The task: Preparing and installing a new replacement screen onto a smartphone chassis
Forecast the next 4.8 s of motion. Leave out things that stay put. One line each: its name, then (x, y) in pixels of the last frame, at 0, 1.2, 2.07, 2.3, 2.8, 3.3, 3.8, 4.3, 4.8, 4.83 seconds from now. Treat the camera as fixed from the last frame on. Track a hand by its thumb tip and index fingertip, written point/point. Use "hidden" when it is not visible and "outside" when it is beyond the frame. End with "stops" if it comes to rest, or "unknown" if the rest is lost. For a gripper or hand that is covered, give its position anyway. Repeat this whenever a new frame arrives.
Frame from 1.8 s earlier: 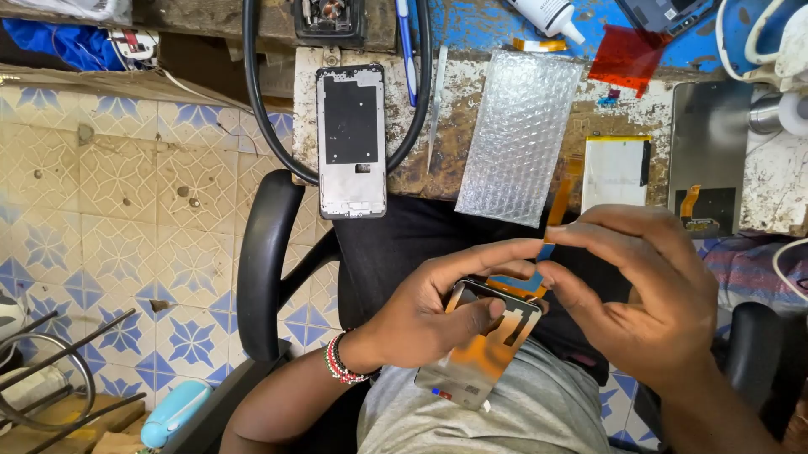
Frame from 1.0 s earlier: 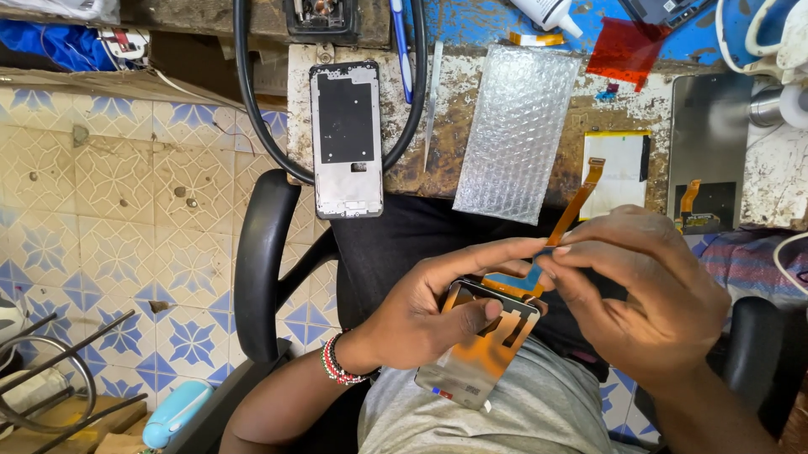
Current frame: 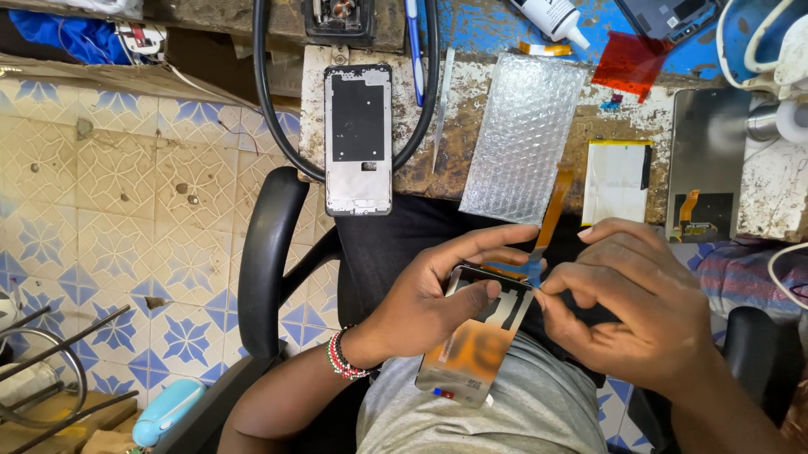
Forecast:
replacement screen with orange flex cable: (475, 335) (456, 344) (458, 342) (457, 342) (457, 336) (465, 323) (470, 325) (495, 310) stops
blue protective film strip: (528, 269) (490, 298) (489, 294) (485, 293) (470, 299) (538, 224) (602, 154) stops
small red and blue sticker: (443, 392) (438, 400) (445, 399) (444, 399) (443, 394) (448, 383) (451, 385) (461, 371) (455, 373) (455, 372)
left hand: (505, 286)/(530, 231) (490, 275)/(516, 248) (495, 266)/(507, 259) (494, 264)/(505, 257) (486, 251)/(500, 244) (488, 240)/(502, 240) (479, 245)/(506, 237) (474, 249)/(539, 271) (467, 230)/(551, 273) (467, 230)/(551, 272)
right hand: (539, 281)/(548, 290) (508, 307)/(507, 303) (491, 305)/(500, 316) (491, 304)/(497, 317) (484, 310)/(486, 331) (647, 171)/(655, 165) (706, 163)/(688, 135) (584, 259)/(561, 239) (585, 258)/(583, 241) (584, 256)/(582, 241)

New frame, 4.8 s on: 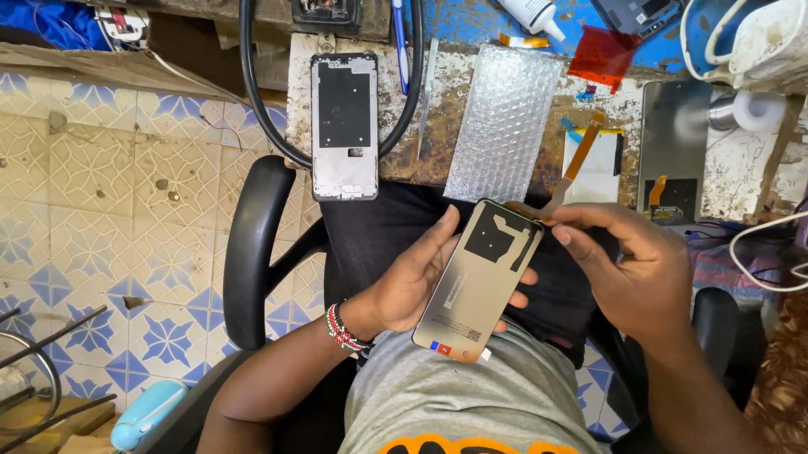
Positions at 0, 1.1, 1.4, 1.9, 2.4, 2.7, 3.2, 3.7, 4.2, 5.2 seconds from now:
replacement screen with orange flex cable: (478, 282) (452, 306) (455, 306) (462, 310) (464, 316) (462, 317) (461, 319) (470, 322) (483, 331) (477, 321)
small red and blue sticker: (439, 347) (411, 362) (409, 357) (408, 357) (402, 360) (399, 362) (396, 366) (404, 370) (412, 382) (419, 381)
left hand: (450, 210)/(530, 250) (500, 234)/(500, 274) (508, 233)/(446, 265) (506, 254)/(448, 281) (500, 264)/(448, 295) (499, 262)/(444, 292) (499, 261)/(443, 291) (501, 272)/(527, 318) (516, 285)/(542, 323) (511, 264)/(515, 322)
right hand: (560, 232)/(558, 218) (516, 278)/(525, 266) (535, 270)/(534, 266) (522, 290)/(535, 277) (523, 300)/(535, 286) (523, 299)/(535, 289) (515, 306)/(531, 291) (543, 313)/(545, 294) (544, 291)/(548, 267) (512, 299)/(535, 251)

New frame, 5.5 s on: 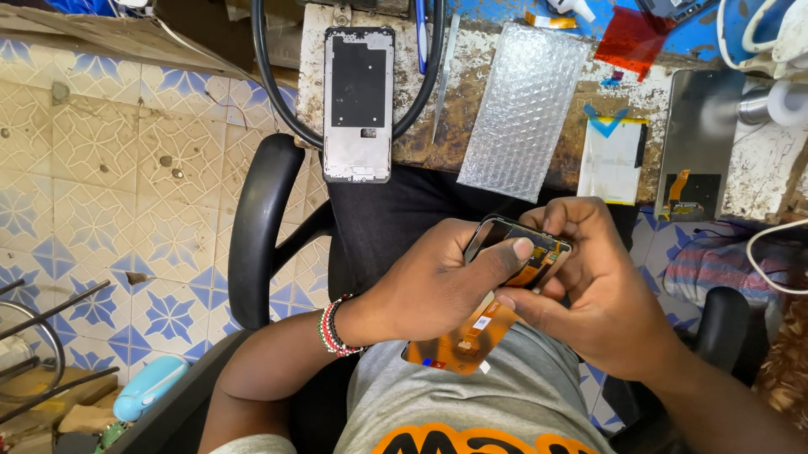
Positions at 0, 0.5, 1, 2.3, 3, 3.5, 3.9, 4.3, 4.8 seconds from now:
replacement screen with orange flex cable: (492, 303) (464, 317) (521, 264) (549, 260) (580, 278) (586, 292) (584, 299) (584, 304) (587, 310)
small red and blue sticker: (433, 363) (392, 343) (439, 274) (562, 225) hidden hidden hidden hidden hidden
left hand: (527, 241)/(475, 283) (546, 212)/(515, 334) (433, 148)/(540, 216) (572, 295)/(587, 288) (589, 304)/(621, 229) (559, 298)/(631, 246) (583, 301)/(627, 249) (589, 295)/(629, 254) (599, 306)/(633, 256)
right hand: (511, 294)/(542, 236) (549, 235)/(525, 245) (591, 240)/(560, 223) (590, 243)/(610, 227) (598, 268)/(621, 255) (611, 281)/(626, 273) (604, 294)/(621, 282) (602, 302)/(616, 294) (602, 309)/(612, 291)

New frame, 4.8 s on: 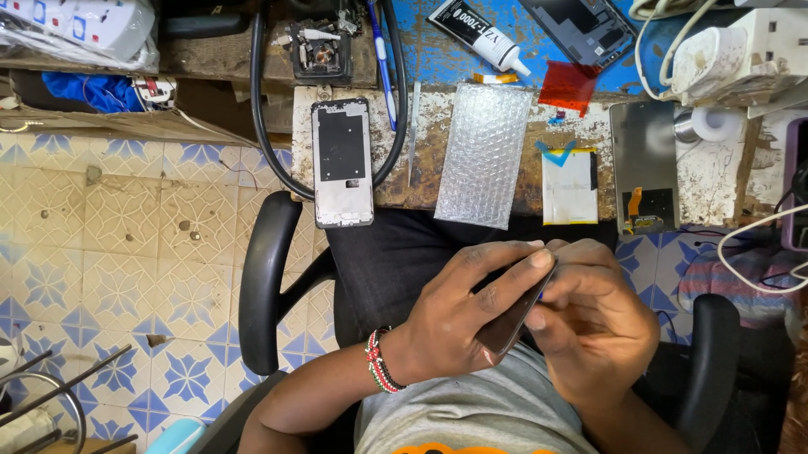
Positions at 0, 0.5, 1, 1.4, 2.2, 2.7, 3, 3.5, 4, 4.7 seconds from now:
replacement screen with orange flex cable: (518, 309) (520, 311) (509, 285) (463, 228) (470, 223) (467, 229) (476, 247) (496, 250) (499, 247) (497, 253)
left hand: (531, 306)/(542, 259) (533, 302)/(546, 261) (504, 301)/(526, 234) (476, 241)/(490, 194) (488, 231)/(506, 214) (485, 233)/(505, 225) (492, 229)/(511, 206) (472, 228)/(527, 222) (448, 210)/(533, 217) (467, 223)/(523, 217)
right hand: (534, 309)/(546, 294) (546, 306)/(551, 293) (525, 303)/(533, 298) (563, 198)/(562, 211) (645, 198)/(647, 179) (675, 190)/(678, 180) (551, 302)/(508, 295) (498, 317)/(492, 269) (490, 314)/(500, 248) (536, 281)/(492, 254)

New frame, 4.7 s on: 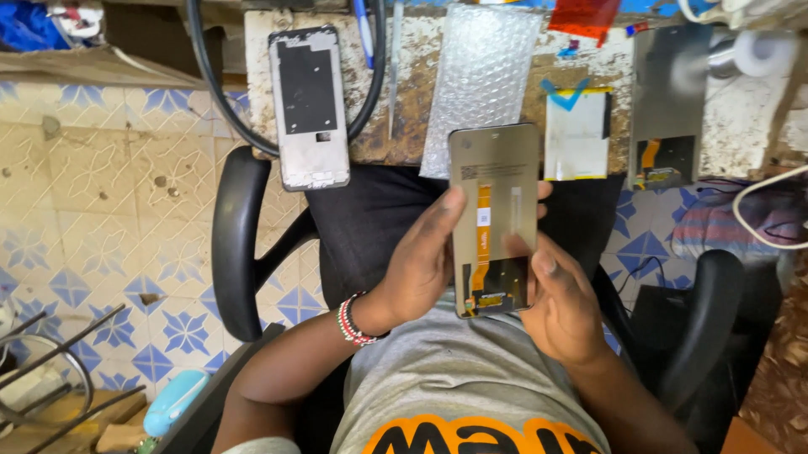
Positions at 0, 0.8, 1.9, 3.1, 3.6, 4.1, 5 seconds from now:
replacement screen with orange flex cable: (494, 221) (553, 230) (552, 249) (596, 268) (623, 228) (598, 231) (555, 240)
silver and black phone chassis: (309, 108) (309, 108) (306, 106) (417, 115) (454, 163) (487, 201) (470, 185)
left hand: (458, 187)/(526, 177) (435, 182)/(468, 153) (349, 116)/(243, 69) (309, 81)/(420, 36) (394, 127)/(501, 123) (438, 203)/(556, 153) (398, 181)/(515, 129)
right hand: (538, 252)/(488, 218) (603, 248)/(521, 233) (583, 312)/(507, 216) (619, 340)/(537, 219) (633, 294)/(583, 206) (617, 287)/(603, 191) (557, 295)/(550, 203)

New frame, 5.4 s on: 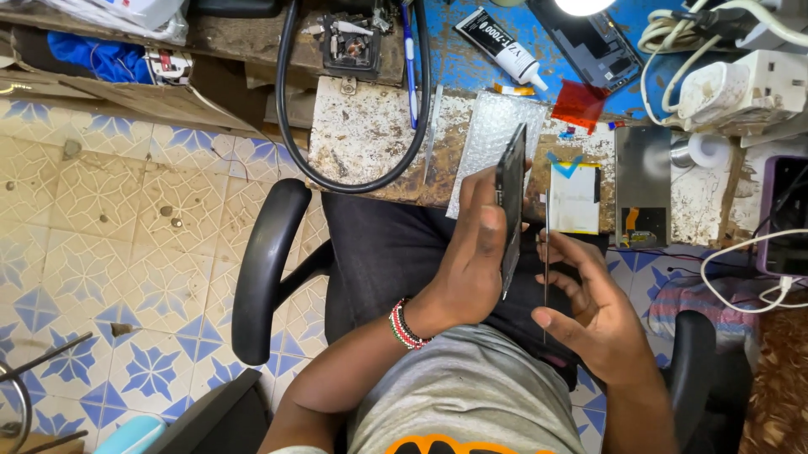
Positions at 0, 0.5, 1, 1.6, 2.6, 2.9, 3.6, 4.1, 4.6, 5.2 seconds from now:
replacement screen with orange flex cable: (548, 259) (546, 267) (542, 260) (554, 255) (580, 245) (583, 245) (563, 241) (552, 231) (565, 227) (519, 178)
silver and black phone chassis: (511, 208) (527, 204) (534, 210) (535, 215) (566, 230) (564, 232) (555, 229) (550, 223) (554, 224) (497, 197)
left hand: (486, 216)/(531, 167) (510, 221)/(526, 172) (516, 224)/(531, 171) (516, 227)/(534, 173) (559, 251)/(563, 193) (564, 248)/(563, 194) (558, 240)/(560, 189) (556, 233)/(555, 181) (554, 236)/(551, 177) (492, 186)/(525, 155)
right hand: (544, 307)/(552, 236) (542, 313)/(543, 240) (535, 309)/(543, 234) (541, 308)/(562, 231) (561, 307)/(577, 220) (567, 303)/(570, 223) (560, 284)/(563, 209) (553, 280)/(554, 197) (559, 278)/(554, 201) (515, 225)/(533, 172)

